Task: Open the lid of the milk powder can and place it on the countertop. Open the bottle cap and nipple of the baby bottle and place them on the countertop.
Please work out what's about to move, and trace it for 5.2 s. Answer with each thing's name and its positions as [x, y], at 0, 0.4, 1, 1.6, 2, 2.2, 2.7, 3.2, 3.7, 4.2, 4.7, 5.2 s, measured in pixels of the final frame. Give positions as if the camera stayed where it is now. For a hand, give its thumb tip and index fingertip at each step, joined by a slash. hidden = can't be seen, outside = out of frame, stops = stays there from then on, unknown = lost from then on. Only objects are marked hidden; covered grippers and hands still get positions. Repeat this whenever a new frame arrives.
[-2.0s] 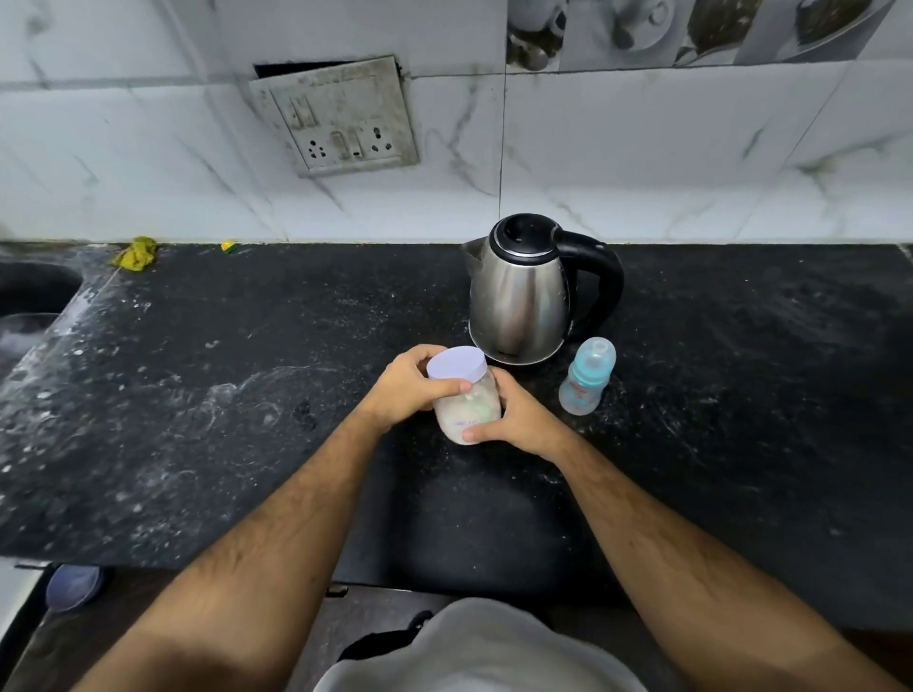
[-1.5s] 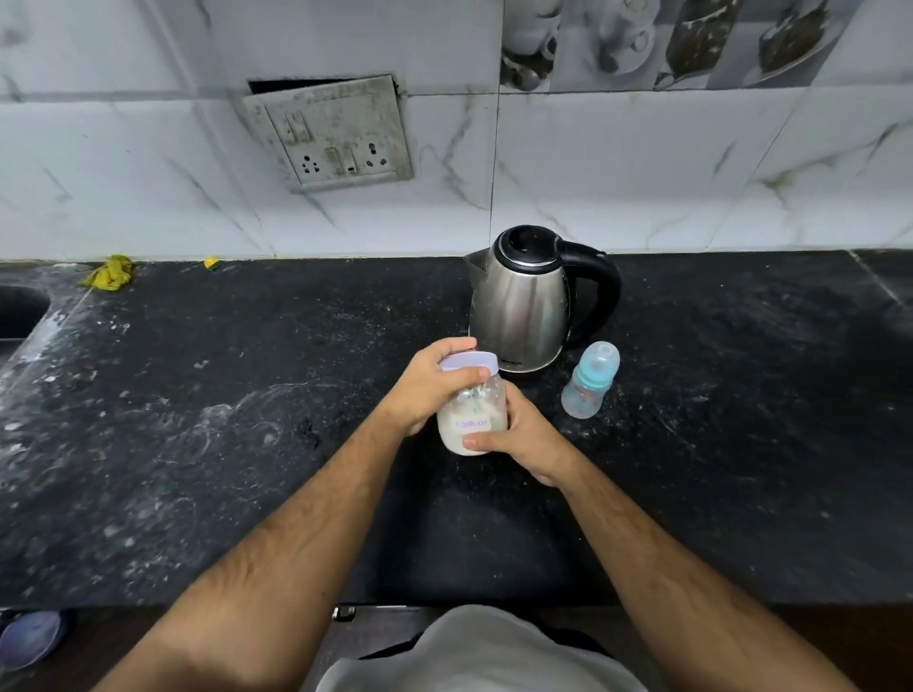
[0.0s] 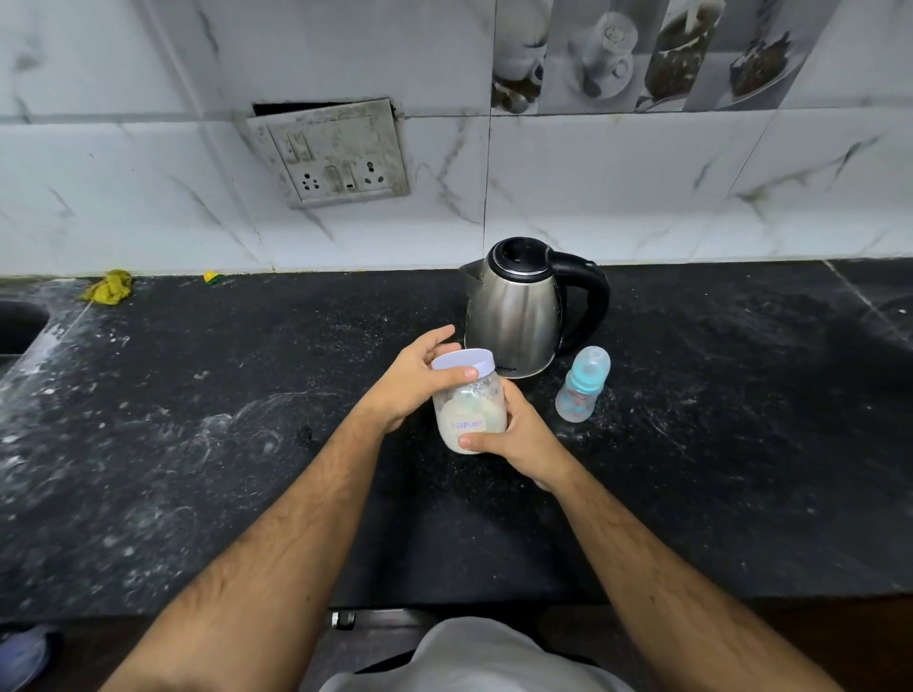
clear milk powder jar: [471, 414] [479, 414] [475, 420] [455, 432] [464, 421] [461, 421] [456, 421] [440, 418] [434, 417] [447, 414] stops
lavender jar lid: [464, 362] [472, 363] [466, 371] [449, 377] [378, 386] [372, 420] [376, 419] [376, 426] [373, 427] [383, 427] stops
small mint green scoop: hidden hidden hidden hidden [456, 394] [455, 395] [452, 398] [436, 402] [430, 402] [444, 397] stops
left hand: [478, 378]/[454, 331] [457, 376]/[447, 334] [461, 387]/[448, 337] [465, 403]/[451, 355] [371, 362]/[386, 378] [356, 396]/[374, 413] [365, 419]/[360, 425] [368, 432]/[355, 434] [369, 436]/[346, 430] [451, 483]/[447, 473] [546, 434]/[533, 406] [592, 396]/[564, 353]
right hand: [460, 447]/[477, 383] [468, 446]/[487, 383] [465, 454]/[484, 387] [444, 468]/[463, 400] [455, 461]/[481, 401] [453, 461]/[479, 402] [448, 463]/[477, 405] [435, 463]/[459, 402] [433, 467]/[466, 390] [529, 452]/[537, 441] [590, 427]/[606, 411] [575, 411]/[581, 384]

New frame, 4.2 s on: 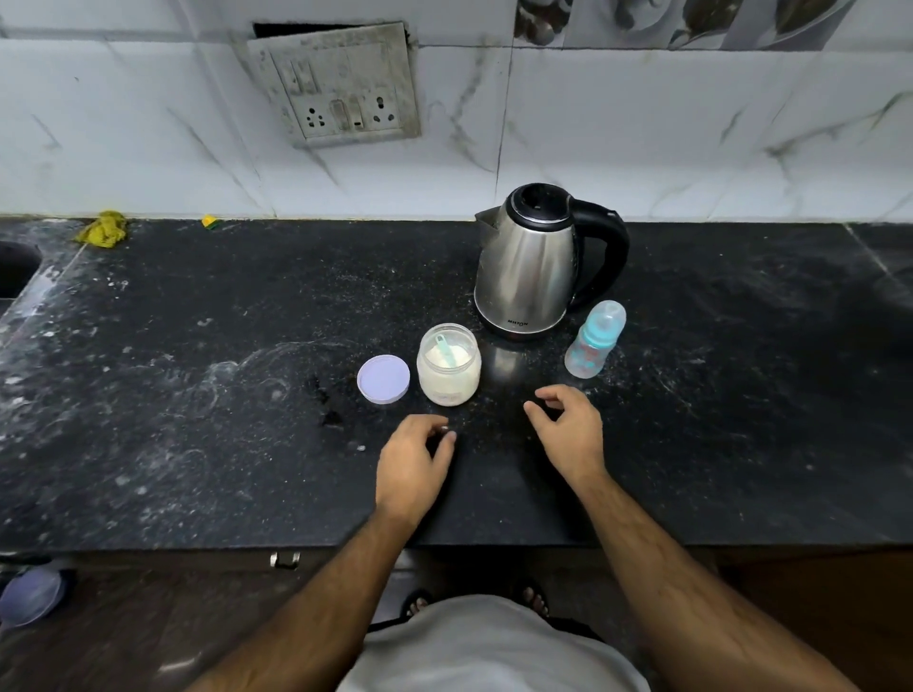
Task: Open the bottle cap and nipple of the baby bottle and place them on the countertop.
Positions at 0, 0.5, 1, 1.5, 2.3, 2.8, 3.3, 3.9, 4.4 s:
clear baby bottle: [588, 355] [588, 355] [573, 360] [564, 387] [575, 399] [615, 403] [615, 396] [606, 402] [596, 407]
clear dome bottle cap: [606, 317] [606, 317] [589, 318] [578, 327] [574, 330] [568, 341] [551, 367] [549, 372] [576, 387]
nipple with blue ring: [599, 334] [599, 334] [583, 335] [574, 353] [574, 362] [620, 365] [626, 360] [616, 359] [611, 358]
left hand: [448, 434]/[444, 424] [544, 389]/[531, 361] [592, 351]/[565, 308] [585, 346]/[572, 326] [588, 344]/[565, 327] [577, 354]/[559, 333] [556, 386]/[542, 356] [544, 379]/[522, 351] [613, 362]/[618, 352]
right hand: [526, 406]/[534, 395] [588, 382]/[604, 368] [573, 367]/[580, 341] [558, 388]/[563, 364] [557, 398]/[574, 374] [605, 406]/[623, 379] [606, 398]/[626, 370] [597, 400]/[612, 375] [596, 405]/[585, 388]

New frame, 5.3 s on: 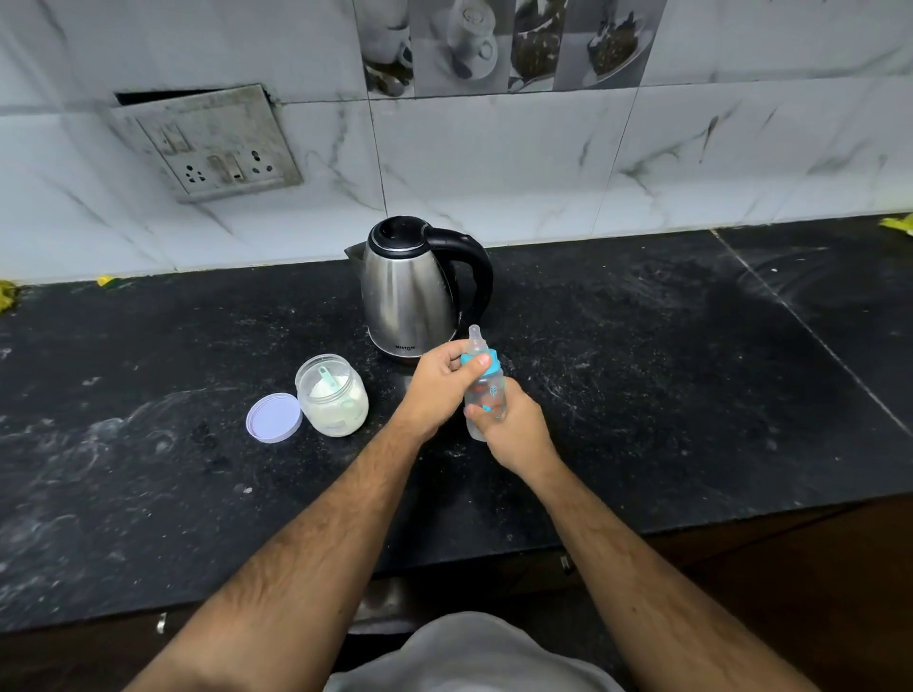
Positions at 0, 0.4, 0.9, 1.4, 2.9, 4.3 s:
clear baby bottle: [486, 405] [478, 414] [484, 393] [483, 397] [484, 401] [512, 397]
nipple with blue ring: [481, 358] [473, 359] [474, 353] [478, 344] [472, 352] [420, 400]
left hand: [486, 359]/[495, 357] [470, 356]/[488, 351] [481, 354]/[483, 356] [478, 346]/[492, 339] [491, 358]/[488, 338] [438, 411]/[426, 398]
right hand: [470, 404]/[480, 389] [466, 409]/[454, 407] [462, 398]/[479, 391] [470, 394]/[460, 394] [469, 409]/[470, 393] [495, 410]/[510, 386]

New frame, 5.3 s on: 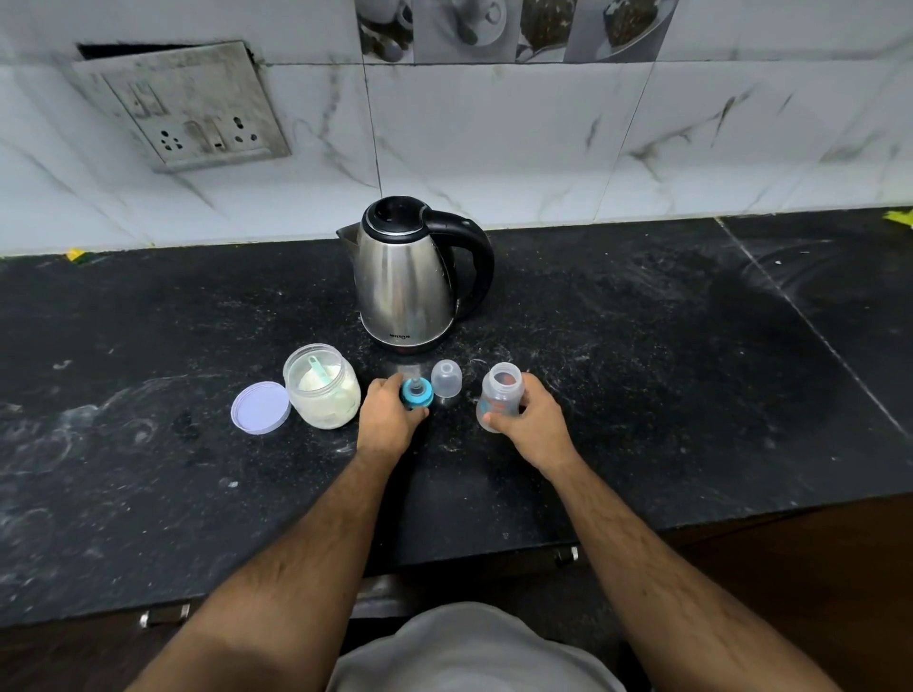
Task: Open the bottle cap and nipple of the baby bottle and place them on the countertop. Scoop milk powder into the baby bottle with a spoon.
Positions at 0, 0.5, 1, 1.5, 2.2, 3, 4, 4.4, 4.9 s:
clear milk powder jar: [322, 388] [322, 388] [322, 388] [322, 388] [316, 387] [324, 387] [338, 383] stops
clear baby bottle: [499, 398] [443, 419] [405, 422] stops
small mint green scoop: [320, 370] [320, 370] [320, 370] [320, 370] [319, 365] hidden [353, 380] stops
left hand: [424, 411]/[406, 378] [402, 437]/[407, 413] [378, 439]/[395, 414] [330, 445]/[330, 440] [331, 411]/[314, 352] [337, 408]/[323, 352] [350, 420]/[335, 356] [349, 419]/[328, 347] [350, 419]/[330, 347]
right hand: [484, 421]/[500, 388] [438, 441]/[445, 404] [399, 445]/[403, 407] [445, 408]/[435, 392] [332, 354]/[305, 358] [337, 366]/[314, 363] [352, 371]/[346, 374] [350, 384]/[347, 385] [355, 386]/[349, 390]

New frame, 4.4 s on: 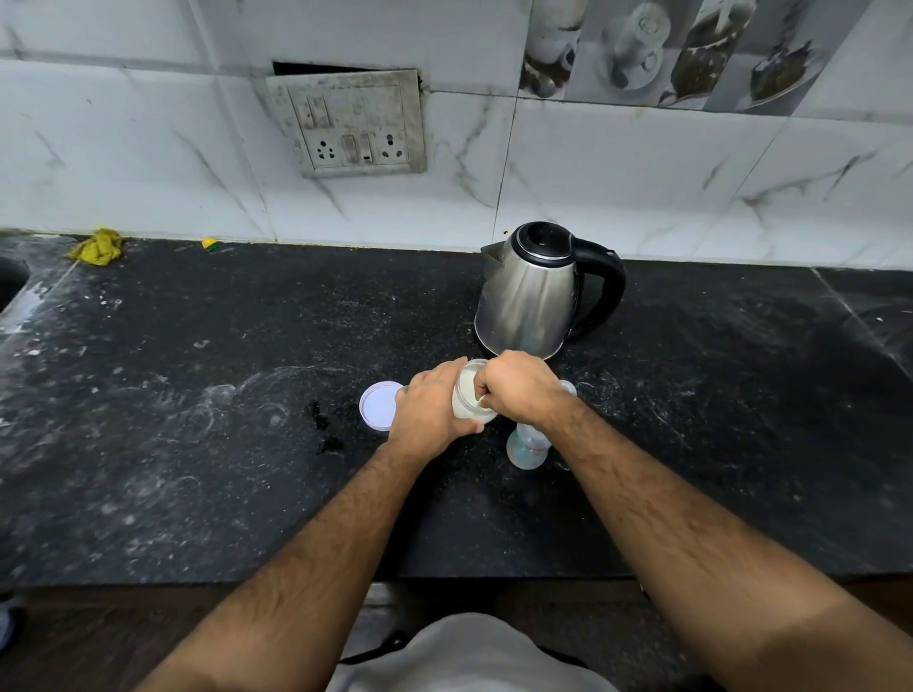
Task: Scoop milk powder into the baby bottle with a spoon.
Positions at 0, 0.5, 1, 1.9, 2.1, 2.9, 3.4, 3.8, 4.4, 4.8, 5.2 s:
small mint green scoop: [482, 398] [483, 399] [486, 383] [516, 362] [534, 375] [565, 410] [567, 418] [563, 428] [562, 428] [554, 429] [553, 428]
left hand: [482, 429]/[463, 358] [483, 430]/[466, 358] [484, 430]/[467, 358] [478, 422]/[440, 360] [474, 429]/[414, 373] [551, 461]/[531, 410] [548, 456]/[535, 420] [548, 458]/[537, 420] [547, 456]/[534, 419] stops
right hand: [485, 396]/[480, 396] [491, 398]/[491, 402] [500, 377]/[497, 376] [542, 358]/[537, 361] [562, 375]/[560, 380] [591, 406]/[589, 411] [582, 424]/[578, 421] [575, 440]/[571, 433] [580, 444]/[572, 446] [572, 451]/[566, 452] [571, 453]/[565, 452]

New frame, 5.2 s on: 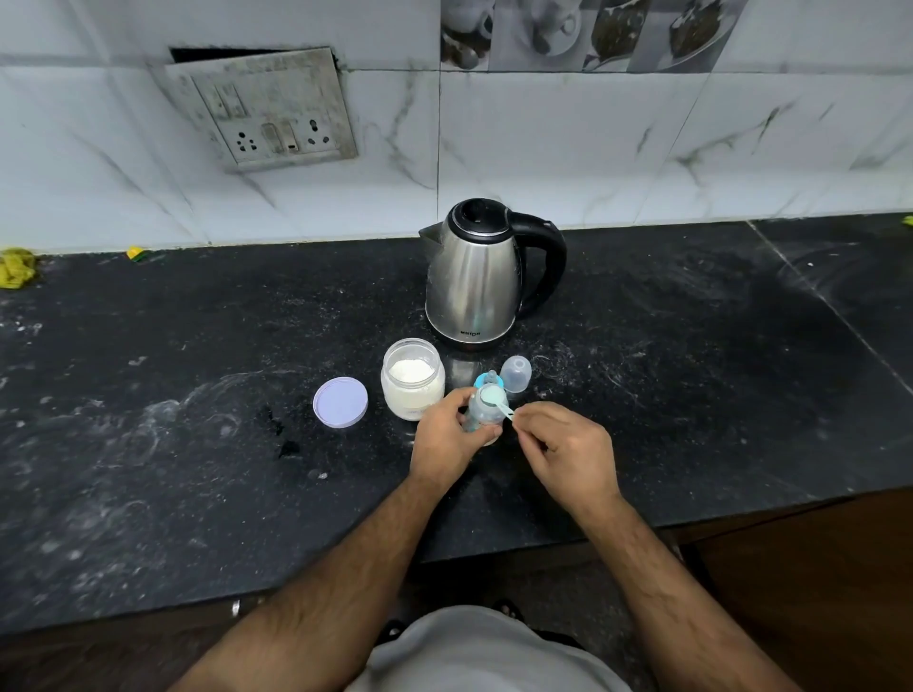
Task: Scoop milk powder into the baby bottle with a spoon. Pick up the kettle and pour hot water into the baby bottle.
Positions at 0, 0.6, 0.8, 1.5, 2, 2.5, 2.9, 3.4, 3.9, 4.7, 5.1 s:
clear milk powder jar: [414, 381] [414, 381] [414, 381] [410, 381] [411, 383] [409, 381] [388, 383] stops
small mint green scoop: [501, 404] [514, 384] [504, 377] [417, 361] [413, 365] stops
left hand: [500, 432]/[483, 398] [492, 436]/[464, 393] [457, 431]/[438, 410] [410, 406]/[377, 376] [413, 406]/[386, 376] [406, 407]/[386, 374] [382, 408]/[369, 371] [432, 448]/[411, 430] [502, 440]/[463, 391] [504, 428]/[481, 396] [502, 430]/[482, 401]
right hand: [521, 426]/[516, 425] [537, 390]/[536, 387] [530, 382]/[529, 380] [429, 348]/[421, 343] [418, 356]/[413, 358] [447, 365]/[425, 365] [430, 372]/[412, 372] [495, 334]/[477, 327] [548, 284]/[568, 243] [528, 267]/[530, 250] [530, 277]/[532, 261]

